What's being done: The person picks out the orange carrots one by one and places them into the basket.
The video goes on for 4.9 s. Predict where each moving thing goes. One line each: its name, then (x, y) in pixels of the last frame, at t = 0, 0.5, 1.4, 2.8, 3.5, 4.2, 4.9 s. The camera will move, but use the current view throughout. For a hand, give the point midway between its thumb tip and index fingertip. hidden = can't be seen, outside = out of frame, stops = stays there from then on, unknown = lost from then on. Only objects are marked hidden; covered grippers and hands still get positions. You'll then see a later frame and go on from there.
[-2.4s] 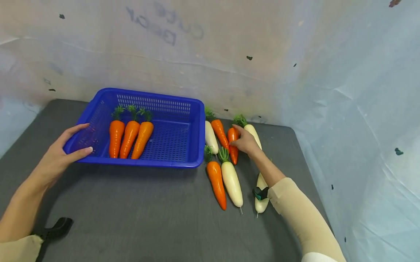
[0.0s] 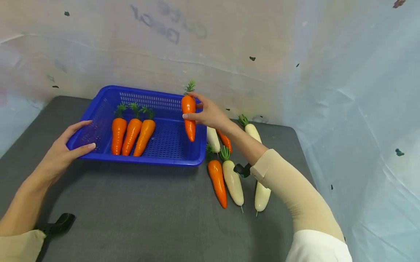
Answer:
orange carrot: (189, 116) (173, 123) (161, 135) (156, 136) stops
right hand: (182, 104) (165, 110) (154, 126) (156, 122) (171, 106) (201, 106) (222, 116)

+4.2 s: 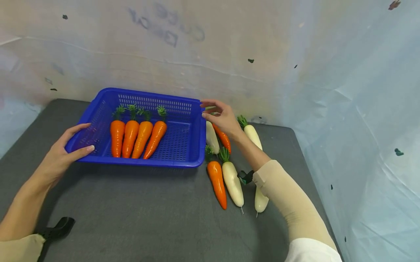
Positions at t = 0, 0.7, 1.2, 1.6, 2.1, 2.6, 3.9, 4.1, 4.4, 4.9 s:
orange carrot: (222, 136) (222, 136) (222, 136) (221, 134) (222, 134) (224, 134) (223, 132) (219, 131) (209, 127) (189, 126)
right hand: (199, 108) (221, 117) (220, 126) (217, 128) (215, 128) (219, 126) (219, 121) (215, 120) (206, 116) (184, 115)

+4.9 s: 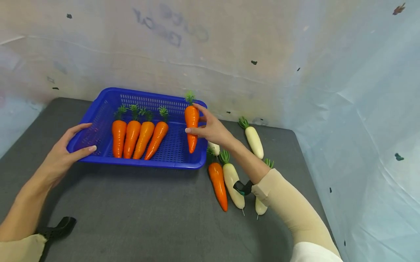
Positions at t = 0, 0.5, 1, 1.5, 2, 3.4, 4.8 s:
orange carrot: (192, 127) (180, 126) (172, 132) (171, 137) (170, 140) (174, 141) (174, 141)
right hand: (187, 116) (174, 116) (167, 122) (168, 129) (168, 129) (193, 135) (210, 176)

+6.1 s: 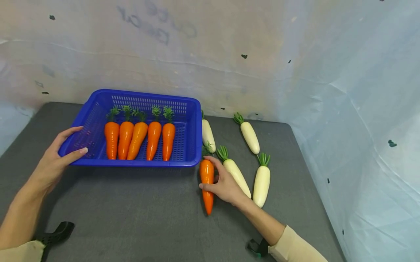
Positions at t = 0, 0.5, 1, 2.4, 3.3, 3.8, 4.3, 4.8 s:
orange carrot: (207, 184) (215, 169) (209, 149) (183, 129) (175, 132) (178, 137) (182, 141) (182, 141)
right hand: (199, 171) (208, 155) (201, 135) (173, 117) (170, 121) (169, 119) (173, 114) (188, 118)

